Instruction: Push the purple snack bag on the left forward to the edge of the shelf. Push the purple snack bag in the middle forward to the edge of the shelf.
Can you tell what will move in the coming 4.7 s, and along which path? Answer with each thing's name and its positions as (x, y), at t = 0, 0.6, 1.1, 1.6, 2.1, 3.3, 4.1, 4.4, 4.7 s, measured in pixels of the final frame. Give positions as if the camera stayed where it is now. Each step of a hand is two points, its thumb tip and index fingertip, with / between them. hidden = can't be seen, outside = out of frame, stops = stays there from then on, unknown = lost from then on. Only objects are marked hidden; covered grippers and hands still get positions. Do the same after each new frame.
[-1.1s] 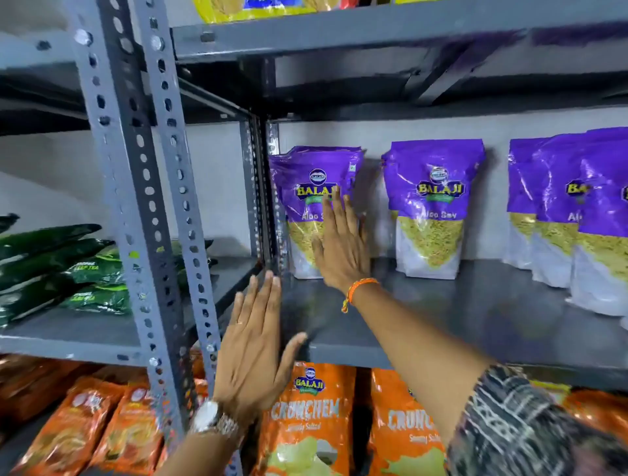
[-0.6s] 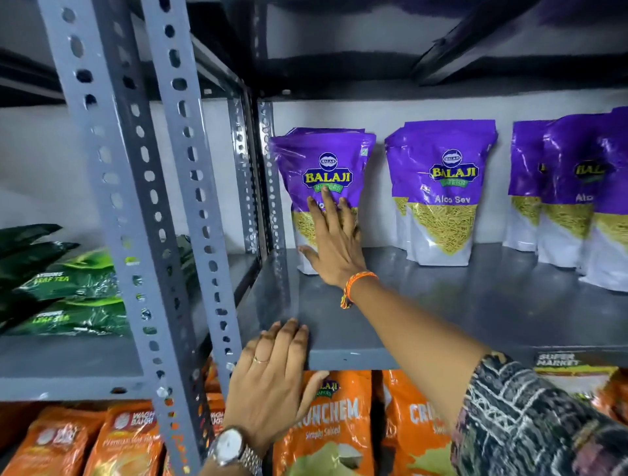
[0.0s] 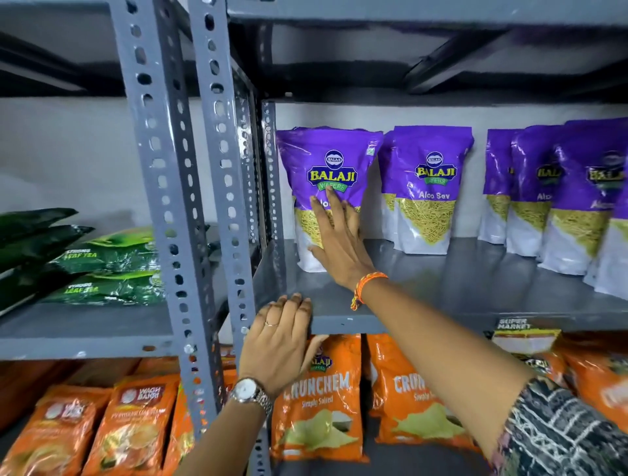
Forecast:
purple Balaji Aloo Sev bag: (330, 200) (344, 211) stops
purple Balaji Aloo Sev bag: (430, 190) (430, 190) (430, 190) (430, 190) (430, 190) (438, 194) (500, 207) (523, 212) (551, 216)
left hand: (324, 330)/(300, 302) (287, 330)/(293, 315) (288, 329)/(296, 315) (320, 338)/(307, 318) (433, 328)/(412, 296) (430, 325)/(404, 298) (441, 327)/(406, 300) (433, 326)/(406, 301) (441, 324)/(406, 301)
right hand: (313, 247)/(317, 198) (322, 275)/(327, 213) (318, 282)/(324, 217) (389, 237)/(406, 184) (434, 221)/(455, 181) (411, 235)/(431, 188) (466, 266)/(497, 200) (482, 279)/(521, 206) (495, 291)/(551, 218)

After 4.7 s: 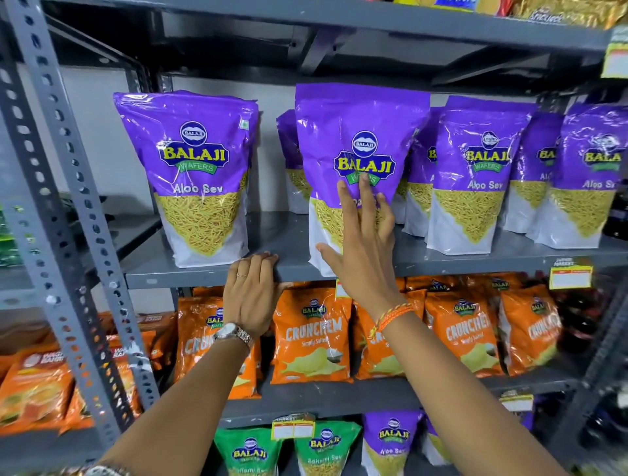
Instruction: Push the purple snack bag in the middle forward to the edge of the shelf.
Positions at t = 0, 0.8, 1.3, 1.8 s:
purple Balaji Aloo Sev bag: (359, 184) (348, 181) (344, 178) (344, 177)
right hand: (319, 244)/(346, 183) (315, 240)/(337, 177) (310, 234)/(333, 177) (310, 236)/(332, 176)

